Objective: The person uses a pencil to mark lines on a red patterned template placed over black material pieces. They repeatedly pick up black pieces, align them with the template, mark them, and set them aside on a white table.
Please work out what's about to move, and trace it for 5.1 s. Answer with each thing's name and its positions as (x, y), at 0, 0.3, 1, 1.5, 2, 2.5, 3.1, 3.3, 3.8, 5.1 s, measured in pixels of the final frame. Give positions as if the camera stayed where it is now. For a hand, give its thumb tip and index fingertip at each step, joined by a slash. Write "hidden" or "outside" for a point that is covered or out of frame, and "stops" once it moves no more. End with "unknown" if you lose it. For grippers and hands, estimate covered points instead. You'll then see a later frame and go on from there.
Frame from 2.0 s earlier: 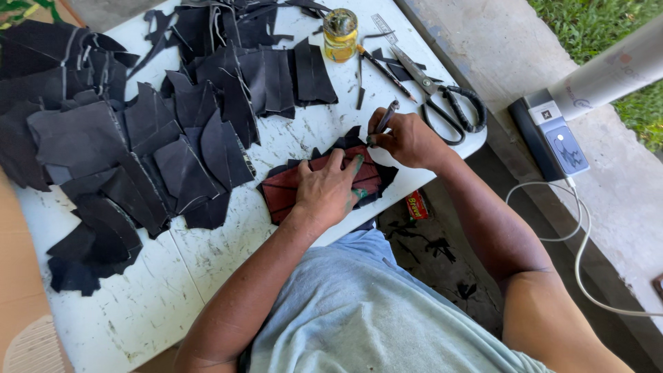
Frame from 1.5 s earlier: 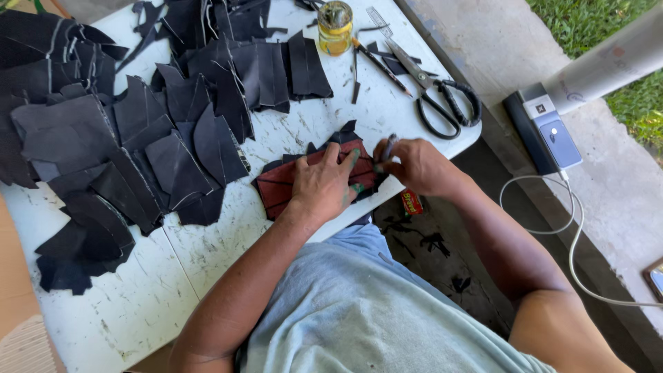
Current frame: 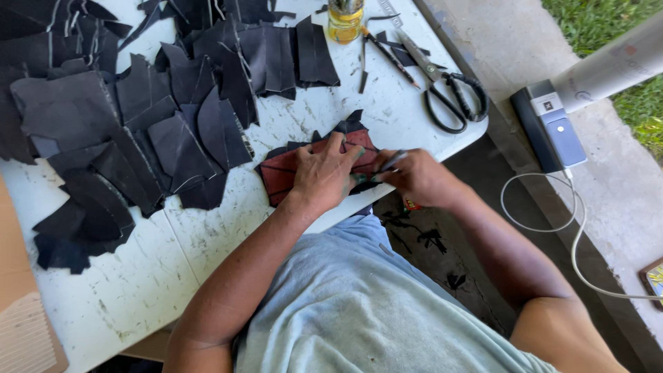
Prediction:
gray marking pen: (388, 164) (386, 167) (352, 181) (322, 193) (308, 201) (284, 174) (268, 186) stops
left hand: (346, 178)/(356, 148) (334, 177)/(355, 152) (305, 179)/(323, 172) (287, 185)/(326, 171) (292, 185)/(327, 169) (345, 212)/(339, 199) (348, 217)/(339, 199) (349, 218)/(339, 198) (351, 221)/(339, 195) (357, 225)/(339, 184)
right hand: (379, 179)/(376, 172) (368, 182)/(362, 175) (334, 195)/(331, 187) (311, 206)/(305, 197) (305, 211)/(302, 201) (283, 191)/(280, 184) (272, 203)/(276, 195) (274, 201)/(276, 194) (276, 200)/(278, 195) (272, 198)/(283, 191)

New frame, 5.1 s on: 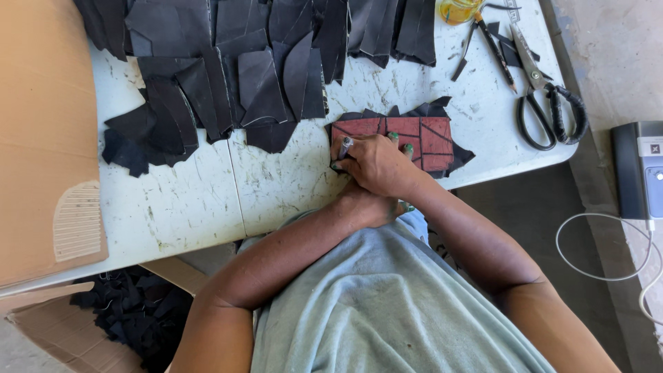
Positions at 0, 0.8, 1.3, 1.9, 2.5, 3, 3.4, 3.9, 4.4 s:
red patterned template: (393, 145) (393, 150) (393, 154) (391, 151) (396, 159) (408, 164) (401, 164) stops
gray marking pen: (343, 149) (338, 98) (451, 92) (360, 93) (497, 112) (452, 119) (600, 82) (646, 46) (569, 90)
black leather patchwork piece: (399, 140) (402, 144) (399, 150) (399, 146) (401, 156) (409, 160) (511, 76) (456, 83) (430, 118)
left hand: (411, 217)/(402, 172) (413, 209)/(406, 155) (414, 191)/(420, 154) (409, 187)/(420, 157) (408, 171)/(430, 142) (398, 201)/(398, 134) (401, 196)/(397, 115) (389, 99)/(381, 61) (382, 94)/(377, 78)
right hand: (340, 165)/(351, 161) (338, 119)/(340, 114) (424, 117)/(423, 112) (348, 116)/(350, 109) (465, 126)/(466, 121) (446, 135)/(451, 111) (562, 87)/(575, 67) (539, 69)/(542, 57) (512, 115)/(518, 89)

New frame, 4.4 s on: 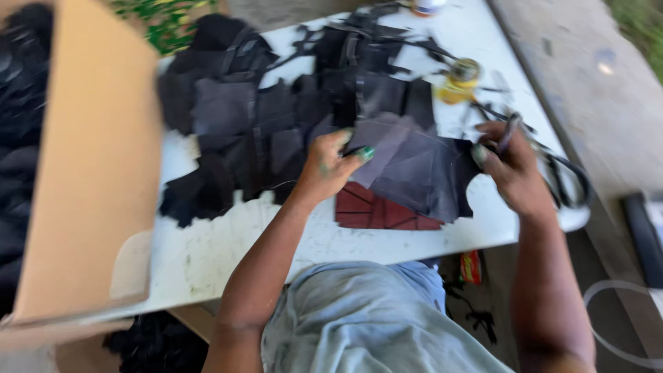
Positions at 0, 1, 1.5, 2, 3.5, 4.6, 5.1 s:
red patterned template: (387, 209) (375, 176) (449, 151) stops
gray marking pen: (507, 135) (484, 149) stops
black leather patchwork strip: (197, 190) (197, 190) (197, 190) (197, 190) (174, 197) (370, 199) (371, 183)
left hand: (364, 150)/(360, 139) (134, 199)/(125, 191) (226, 175)/(217, 167) (350, 129)/(345, 113) (209, 199)/(193, 190) (340, 231)/(356, 203) (357, 199)/(357, 187)
right hand: (481, 158)/(481, 137) (414, 197)/(403, 164) (334, 207)/(326, 184) (424, 117)/(435, 109) (251, 207)/(238, 179) (374, 197)/(373, 177) (395, 208)/(411, 156)

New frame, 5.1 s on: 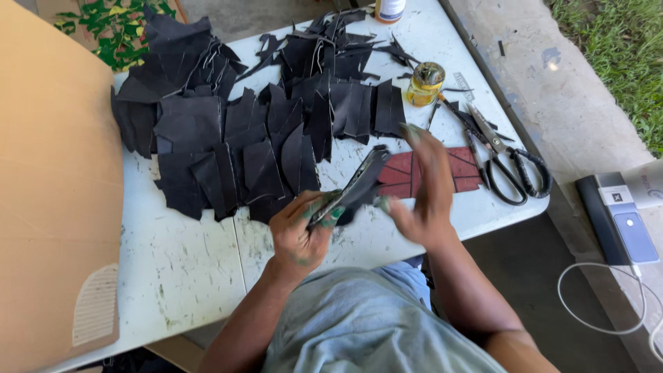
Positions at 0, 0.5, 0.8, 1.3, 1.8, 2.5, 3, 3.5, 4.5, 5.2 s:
red patterned template: (427, 172) (427, 172) (427, 172) (427, 172) (427, 172) (408, 147) (404, 143) (347, 196) (355, 199) (354, 201)
gray marking pen: (474, 153) (474, 153) (474, 153) (474, 153) (424, 147) (435, 114) stops
black leather patchwork strip: (350, 190) (326, 203) (336, 185) (367, 205) (374, 212) (358, 209) stops
black and orange pencil: (463, 120) (463, 120) (486, 97) (486, 89) (486, 89) (486, 89) (486, 89) (486, 89) hidden hidden
left hand: (337, 206)/(336, 195) (306, 215)/(302, 209) (304, 191)/(302, 179) (307, 198)/(292, 168) (335, 211)/(320, 173) (308, 209)/(302, 191) (313, 228)/(304, 195) (309, 239)/(308, 200) (311, 242)/(301, 197) (307, 242)/(298, 199)
right hand: (374, 215)/(389, 162) (395, 187)/(416, 137) (393, 191)/(386, 170) (393, 200)/(380, 188) (412, 182)/(408, 160) (429, 180)/(417, 133) (426, 171)/(425, 130) (371, 232)/(349, 196) (418, 211)/(411, 188) (413, 216)/(406, 189)

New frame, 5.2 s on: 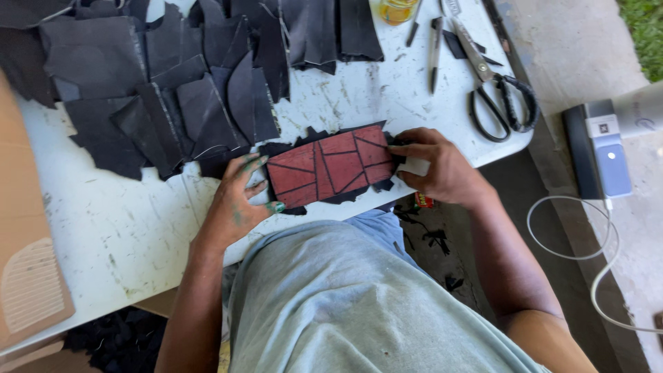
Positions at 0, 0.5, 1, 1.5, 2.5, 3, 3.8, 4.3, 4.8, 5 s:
red patterned template: (331, 166) (324, 161) (407, 112) (429, 122) stops
black leather patchwork strip: (334, 168) (323, 166) (340, 164) (334, 172) (340, 197) (330, 190) (333, 186) (297, 119) (319, 102) (333, 90)
left hand: (280, 206)/(266, 157) (283, 207)/(266, 161) (291, 177)/(271, 153) (310, 156)/(304, 145) (312, 180)/(299, 152) (305, 164)/(300, 145) (295, 166)/(287, 157) (291, 118)/(287, 101) (280, 125)/(270, 104) (278, 119)/(262, 93)
right hand: (399, 175)/(392, 144) (370, 180)/(355, 131) (405, 140)/(417, 87) (325, 156)/(314, 138) (334, 171)/(322, 154) (329, 170)/(322, 155) (323, 166)/(314, 138) (356, 209)/(324, 176) (336, 134)/(330, 117) (335, 126)/(342, 96)

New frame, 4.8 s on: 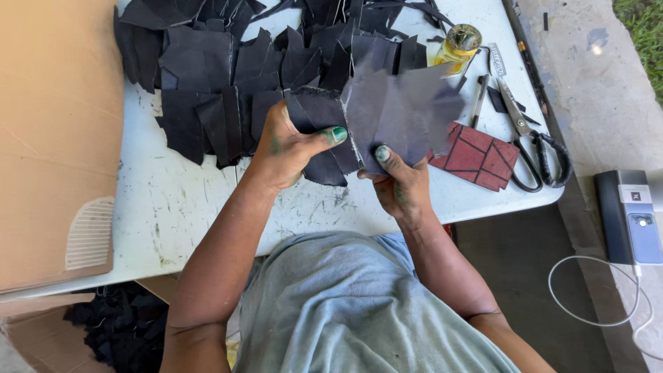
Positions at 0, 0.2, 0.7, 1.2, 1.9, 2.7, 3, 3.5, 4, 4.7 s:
black leather patchwork strip: (375, 122) (389, 114) (386, 117) (372, 115) (397, 122) (390, 161) (385, 160) (384, 162) stops
left hand: (340, 136)/(336, 117) (340, 130)/(330, 107) (337, 126)/(326, 108) (341, 159)/(341, 143) (356, 140)/(353, 134) (343, 183)/(340, 148) (345, 181)/(337, 148) (343, 186)/(334, 156) stops
right hand: (383, 152)/(379, 138) (385, 145)/(394, 121) (370, 145)/(383, 122) (370, 148)/(374, 129) (372, 151)/(381, 135) (372, 186)/(370, 156) (360, 196)/(357, 165) (356, 200)/(355, 165) (347, 201)/(348, 160) (395, 224)/(393, 191)

